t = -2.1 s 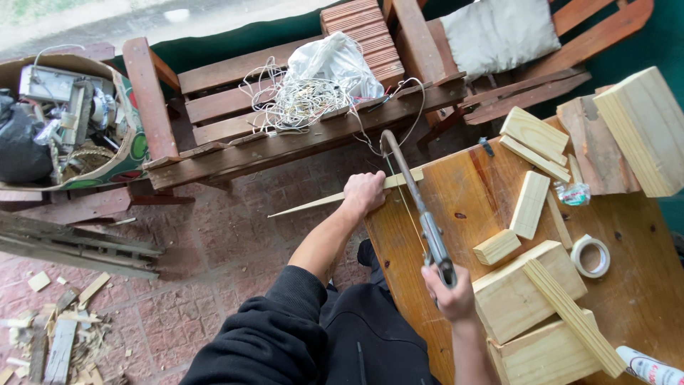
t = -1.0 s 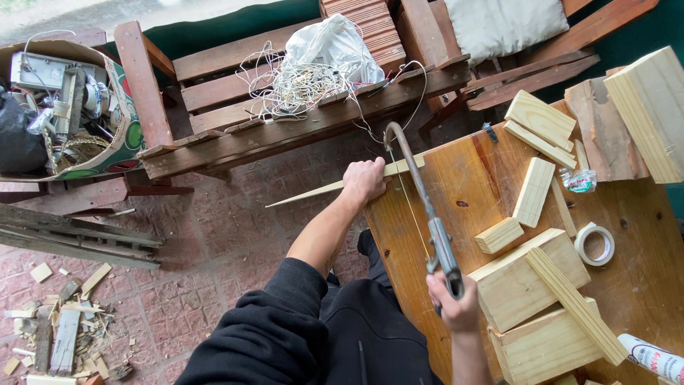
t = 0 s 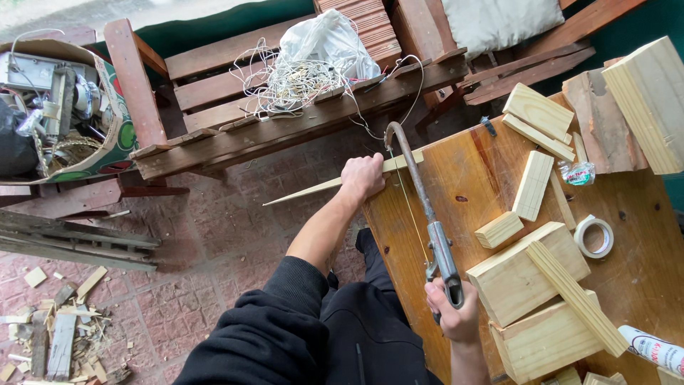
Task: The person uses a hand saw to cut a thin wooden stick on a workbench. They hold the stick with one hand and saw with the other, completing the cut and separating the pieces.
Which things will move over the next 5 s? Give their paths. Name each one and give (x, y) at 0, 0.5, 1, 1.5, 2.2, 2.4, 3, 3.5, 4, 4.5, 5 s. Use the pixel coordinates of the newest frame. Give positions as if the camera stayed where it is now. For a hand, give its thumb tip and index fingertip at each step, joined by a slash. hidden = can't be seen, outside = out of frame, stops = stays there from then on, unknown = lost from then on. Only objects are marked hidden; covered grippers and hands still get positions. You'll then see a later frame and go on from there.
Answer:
metal hacksaw: (429, 211) (409, 168) (418, 208) (415, 192) (429, 237) (424, 218) (414, 191) (420, 230) (421, 239) (411, 228) (414, 174)
right hand: (428, 282)/(434, 310) (403, 231)/(408, 250) (421, 286)/(421, 299) (418, 258)/(422, 280) (433, 309)/(436, 332) (424, 291)/(430, 310) (408, 259)/(413, 282) (418, 309)/(430, 338) (413, 318)/(421, 344) (399, 304)/(409, 320) (400, 240)/(409, 255)

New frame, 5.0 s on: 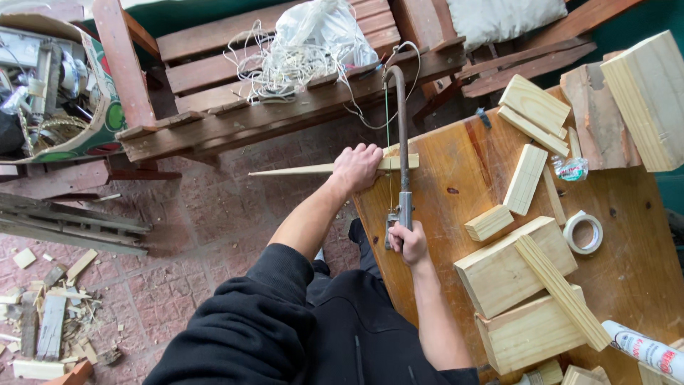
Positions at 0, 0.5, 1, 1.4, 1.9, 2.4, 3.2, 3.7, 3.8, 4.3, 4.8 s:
metal hacksaw: (404, 163) (406, 220) (403, 199) (404, 176) (408, 207) (408, 184) (406, 163) (412, 224) (412, 219) (409, 162) (414, 230)
right hand: (387, 229)/(396, 245) (392, 294)/(401, 314) (393, 270)/(404, 283) (389, 246)/(398, 264) (395, 277)/(403, 297) (395, 253)/(404, 272) (394, 229)/(401, 248) (400, 298)/(409, 318) (401, 296)/(409, 314) (395, 232)/(404, 247) (399, 305)/(408, 327)

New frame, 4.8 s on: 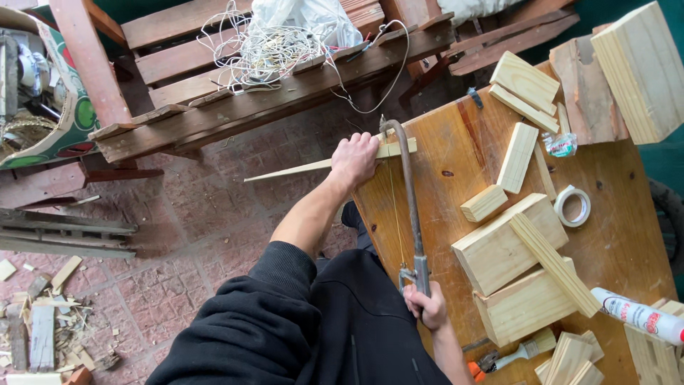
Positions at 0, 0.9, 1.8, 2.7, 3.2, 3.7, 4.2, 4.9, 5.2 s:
metal hacksaw: (414, 216) (411, 211) (395, 192) (390, 164) (407, 199) (399, 144) (404, 172) (384, 138) (386, 127)
left hand: (376, 164)/(371, 146) (377, 167)/(371, 147) (370, 167)/(364, 147) (370, 165)/(359, 147) (369, 153)/(359, 143) stops
right hand: (403, 291)/(413, 312) (395, 284)/(403, 302) (378, 261)/(386, 280) (379, 230)/(388, 248) (408, 294)/(413, 267) (409, 200)/(410, 224) (415, 236)/(419, 263) (391, 191)/(396, 211) (398, 180)/(401, 200)

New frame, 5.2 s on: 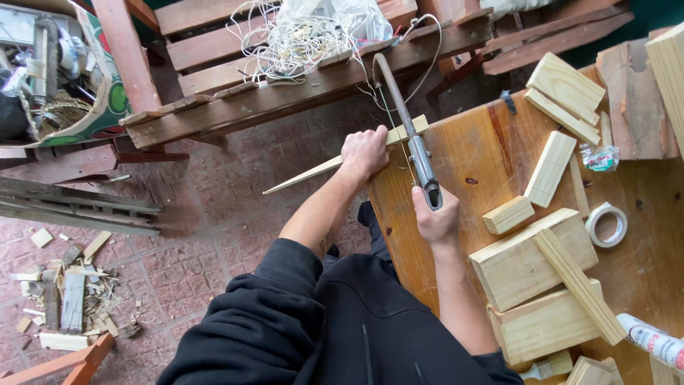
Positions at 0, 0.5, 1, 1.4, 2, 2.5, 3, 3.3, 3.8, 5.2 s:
metal hacksaw: (410, 130) (433, 178) (414, 127) (432, 167) (401, 114) (418, 138) (508, 195) (518, 225) (496, 237) (535, 248)
thin wooden stick: (338, 161) (336, 158) (339, 159) (339, 158) (339, 157) (337, 157) (336, 155) (305, 163) (294, 172) (381, 108)
left hand: (390, 149)/(380, 140) (380, 148)/(378, 141) (391, 148)/(381, 140) (391, 149)/(382, 139) (391, 149)/(382, 139) (386, 146)/(380, 138) (376, 147)/(382, 143) (355, 156)/(368, 133) (341, 160)/(347, 145) (373, 127)/(359, 123)
right hand: (419, 186)/(420, 207) (442, 250)/(451, 276) (422, 182)/(421, 203) (437, 234)/(436, 260) (404, 165)/(413, 186) (423, 196)/(427, 223) (511, 311)/(498, 316) (507, 316)/(495, 325) (492, 322)/(484, 333) (516, 333)/(506, 346)

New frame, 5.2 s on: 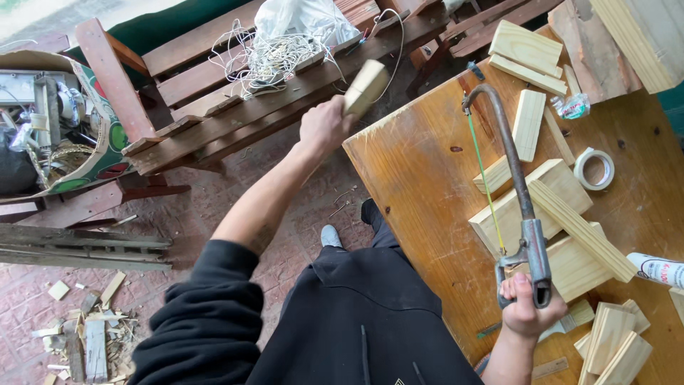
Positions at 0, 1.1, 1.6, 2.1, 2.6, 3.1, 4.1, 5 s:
metal hacksaw: (522, 192) (477, 166) (455, 164) (409, 152) (399, 161) (395, 168) (377, 175) (402, 137)
thin wooden stick: (358, 96) (306, 190) (316, 161) (322, 157) (322, 153) (327, 152) (342, 131) (343, 131)
left hand: (354, 115)/(341, 114) (354, 202)/(357, 168) (364, 159)/(360, 147) (360, 150)/(362, 135) (364, 147)/(369, 133) (378, 154)/(371, 137) (357, 248)/(347, 247) (382, 201)/(371, 203)
right hand: (521, 275)/(514, 290) (480, 238)/(476, 251) (454, 241)/(454, 260) (415, 222)/(418, 239) (410, 233)/(402, 240) (395, 227)/(388, 250) (390, 165)/(408, 137) (398, 162)/(408, 157)

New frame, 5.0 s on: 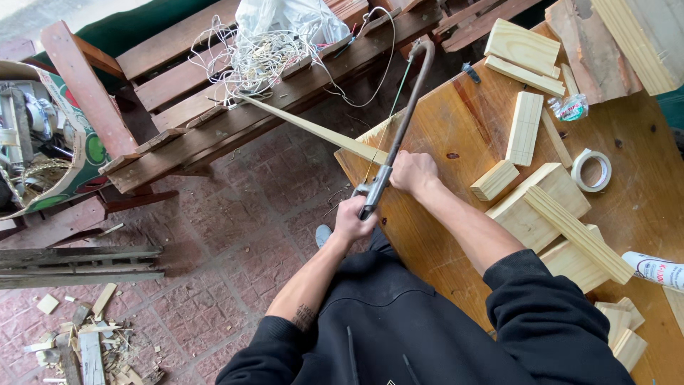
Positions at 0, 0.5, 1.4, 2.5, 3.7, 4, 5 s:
metal hacksaw: (395, 144) (360, 191) (360, 194) (355, 195) (393, 135) (372, 172) (392, 130)
left hand: (377, 212)/(365, 215) (341, 266)/(329, 273) (341, 267)/(329, 273) (337, 273)/(325, 281) (373, 208)/(362, 214) (354, 249)/(341, 253) (370, 208)/(360, 213)

